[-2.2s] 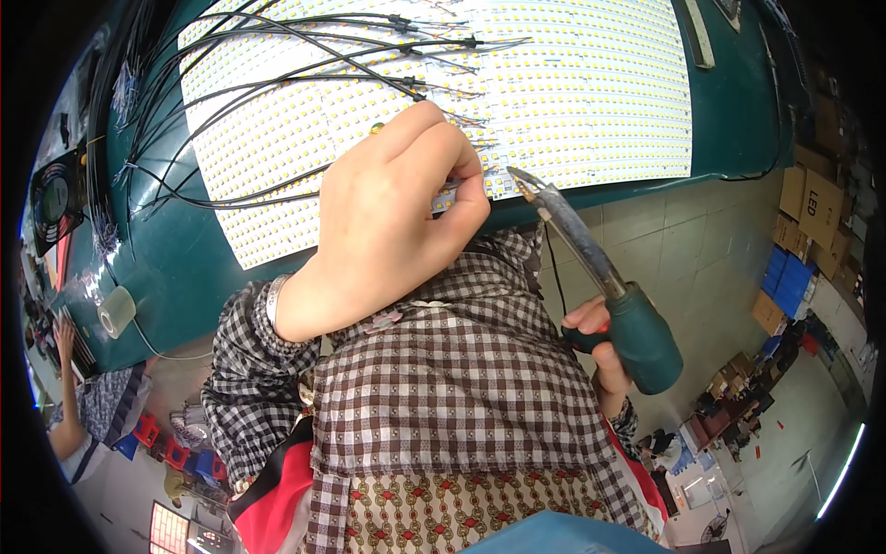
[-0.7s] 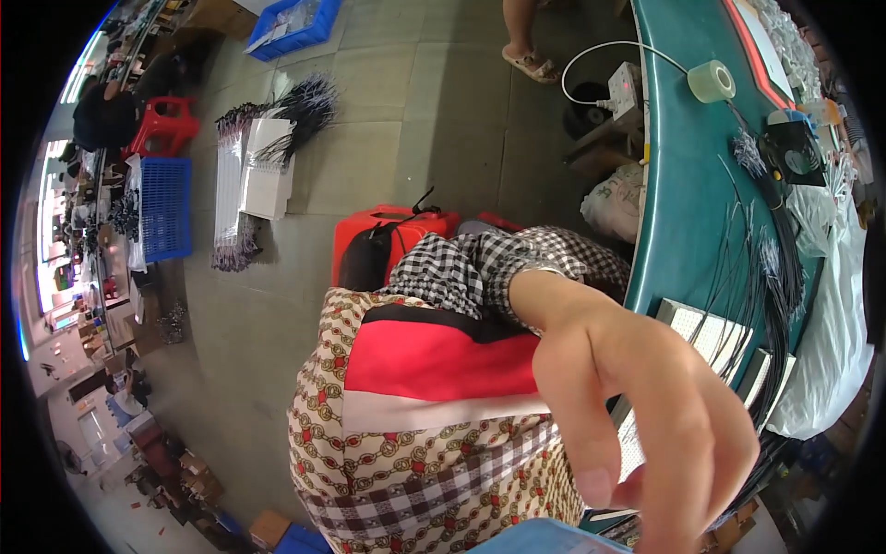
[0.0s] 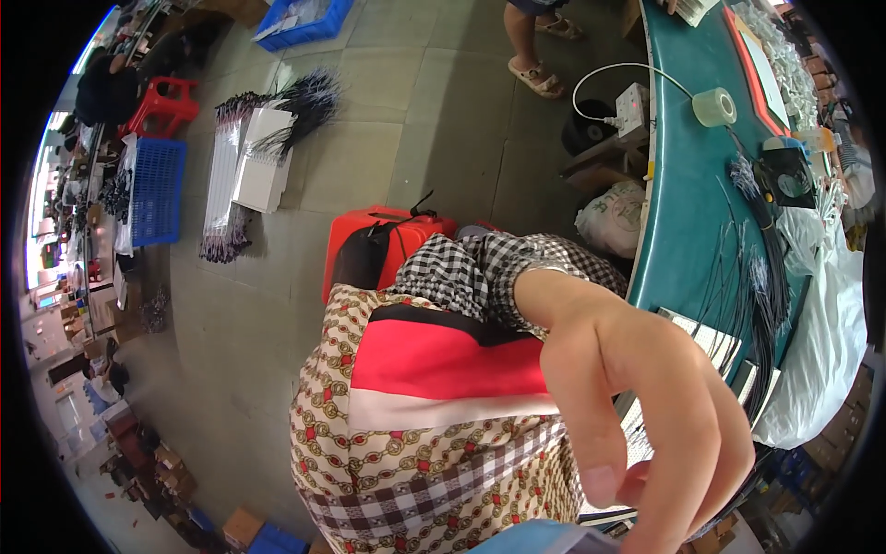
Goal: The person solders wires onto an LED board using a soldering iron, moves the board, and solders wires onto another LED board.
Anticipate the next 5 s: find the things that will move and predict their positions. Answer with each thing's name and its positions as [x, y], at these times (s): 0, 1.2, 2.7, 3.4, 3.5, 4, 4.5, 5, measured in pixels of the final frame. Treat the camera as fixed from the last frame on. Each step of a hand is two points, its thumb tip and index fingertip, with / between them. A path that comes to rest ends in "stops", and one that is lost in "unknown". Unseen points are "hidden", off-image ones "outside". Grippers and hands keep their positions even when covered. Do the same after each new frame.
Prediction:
single black cable: hidden hidden [623, 372] [693, 343] stops
left hand: [586, 509]/outside [688, 525]/[751, 540] [657, 423]/[665, 425] [840, 388]/[842, 388] [800, 407]/[802, 402] [718, 391]/[724, 399] [702, 381]/[695, 354] [695, 388]/[689, 365]
right hand: [647, 530]/[659, 511] outside/[605, 537] outside/[543, 553] outside/[536, 550] outside/[537, 550] outside/[534, 542] outside/[533, 547] outside

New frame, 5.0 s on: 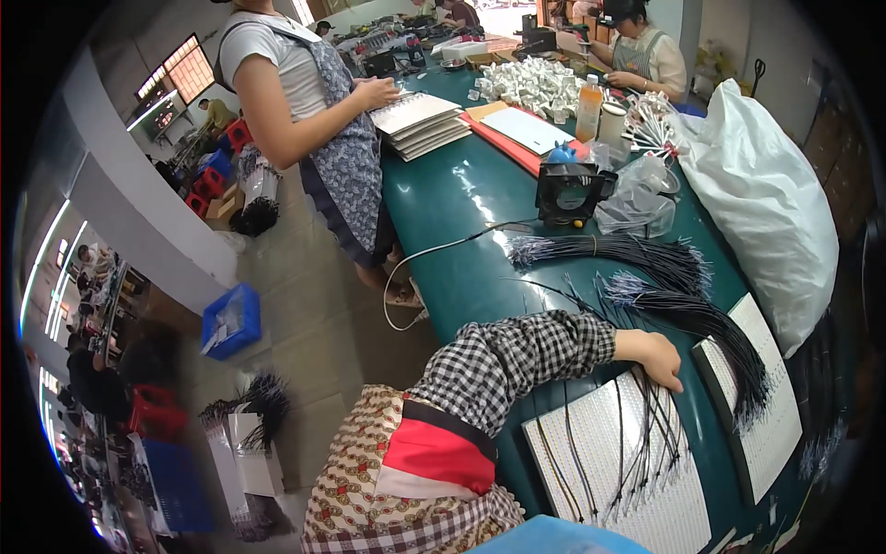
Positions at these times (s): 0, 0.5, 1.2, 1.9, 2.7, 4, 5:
white LED board with black wires: [630, 478] [630, 478] [630, 478] [630, 478] [630, 478] [617, 495] [620, 499]
left hand: [677, 393]/[658, 382] [672, 417]/[660, 411] [644, 373]/[645, 364] [577, 448]/[617, 430] [528, 464]/[574, 427] [667, 490]/[689, 463] [687, 479]/[696, 468]

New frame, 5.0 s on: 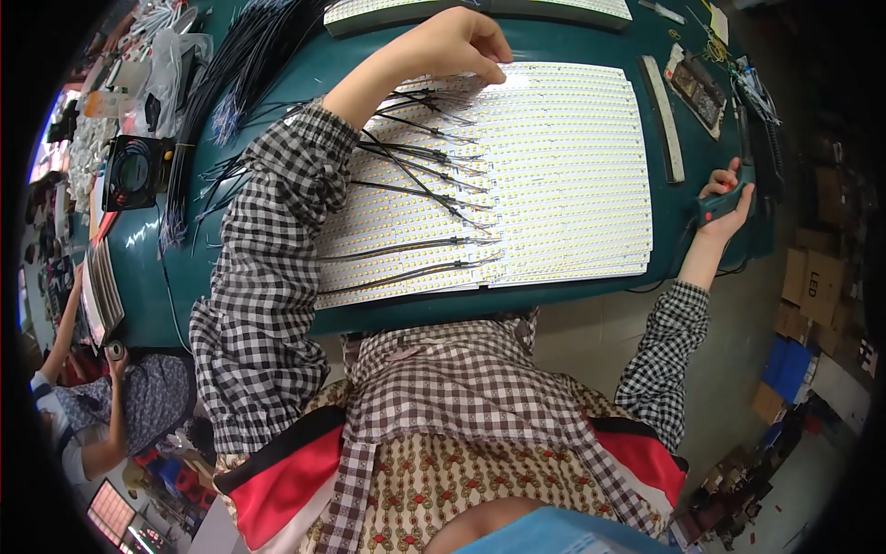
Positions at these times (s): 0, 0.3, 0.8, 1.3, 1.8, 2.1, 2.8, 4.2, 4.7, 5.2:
green soldering gun: [742, 183] [741, 184] [737, 184] [707, 186] [717, 214] [717, 214] [717, 214] hidden hidden [724, 185]
white LED board with black wires: [491, 173] [493, 174] [508, 150] [495, 81] [464, 2] outside outside [479, 209] [476, 212] [487, 205]
left hand: [507, 82]/[505, 64] [501, 87]/[489, 66] [481, 30]/[492, 12] outside outside [345, 138]/[254, 86] [260, 234]/[214, 203] [227, 231]/[230, 246] [336, 187]/[332, 169] [441, 133]/[437, 130]
right hand: [752, 190]/[735, 160] [750, 190]/[734, 160] [746, 189]/[731, 162] [724, 172]/[697, 167] [572, 161]/[559, 94] [582, 56]/[578, 15] outside [548, 114]/[513, 91] [632, 92]/[640, 70] [700, 178]/[709, 211]

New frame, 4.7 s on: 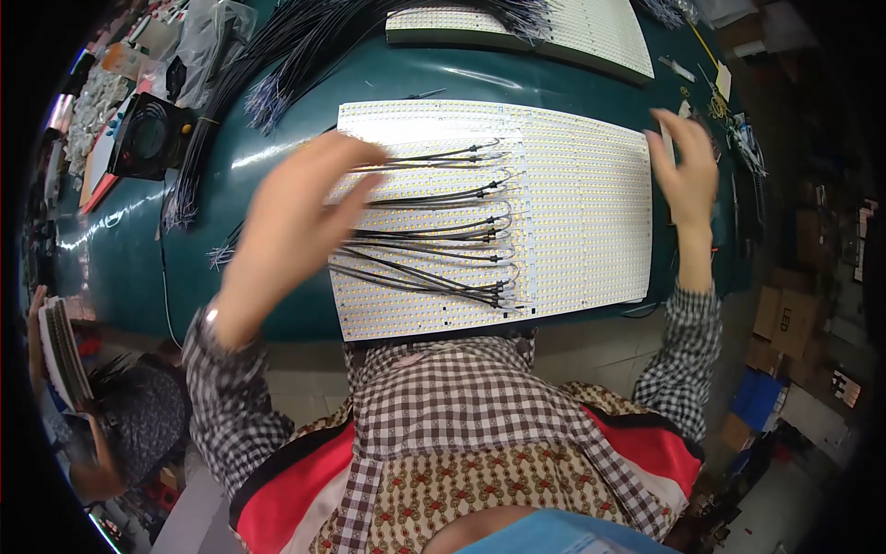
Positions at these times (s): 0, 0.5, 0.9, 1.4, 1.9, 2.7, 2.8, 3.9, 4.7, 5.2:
green soldering gun: hidden [714, 228] [754, 259] [768, 246] [673, 244] [640, 261] stops
left hand: [375, 178]/[374, 159] [475, 146]/[470, 142] [489, 145]/[483, 142] [493, 143]/[486, 140] [496, 144]/[490, 139] stops
right hand: [649, 135]/[659, 116] [694, 219]/[698, 250] [721, 258]/[723, 260] [777, 269]/[744, 225] [670, 252]/[648, 217] [622, 258]/[609, 250] [621, 261]/[607, 254] [611, 262]/[607, 255] [617, 259]/[607, 263] unknown

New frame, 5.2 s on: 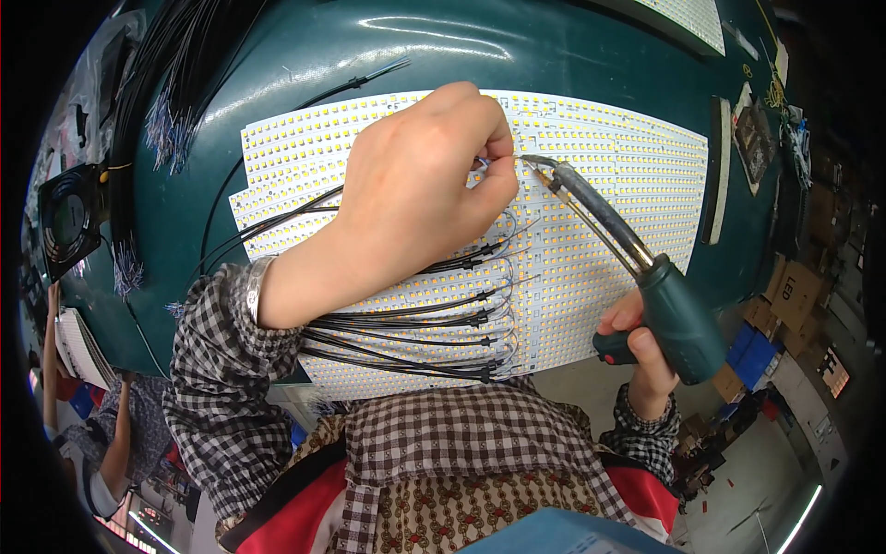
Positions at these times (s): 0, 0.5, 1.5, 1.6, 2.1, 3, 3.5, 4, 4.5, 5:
green soldering gun: [660, 281] [660, 282] [690, 288] [690, 289] [686, 286] [663, 293] [649, 289] [649, 287] [648, 288] [658, 290]

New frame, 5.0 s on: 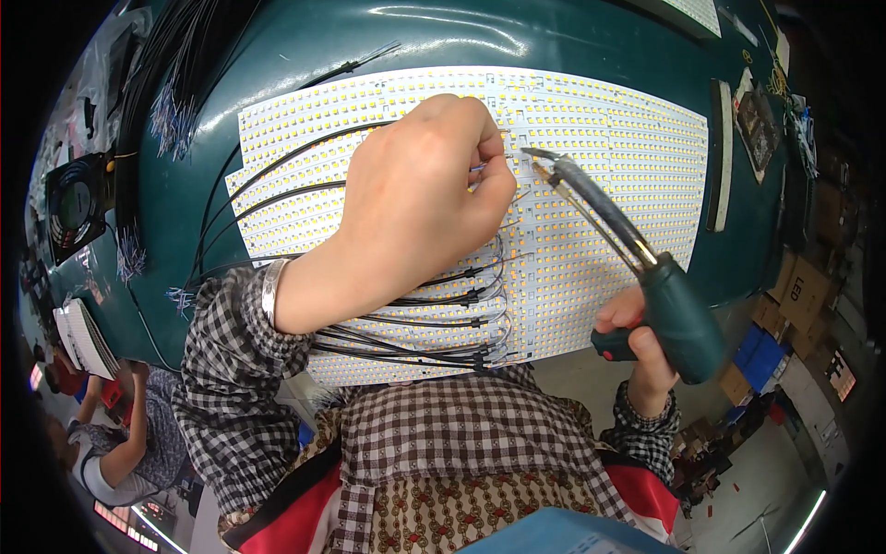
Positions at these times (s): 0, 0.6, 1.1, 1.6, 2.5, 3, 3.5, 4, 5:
green soldering gun: [660, 274] [684, 278] [686, 285] [678, 283] [652, 294] [644, 290] [645, 289] [642, 289] [679, 288]
left hand: [485, 157]/[479, 153] [482, 225]/[490, 203] [493, 183]/[491, 176] [491, 176]/[487, 166] [492, 179]/[488, 177] [494, 182]/[487, 178] unknown
right hand: [623, 331]/[624, 297] [663, 331]/[643, 311] [666, 340]/[645, 310] [655, 337]/[641, 282] [618, 351]/[625, 304] [609, 344]/[623, 288] [607, 344]/[622, 291] [605, 343]/[623, 284] [658, 341]/[640, 315]

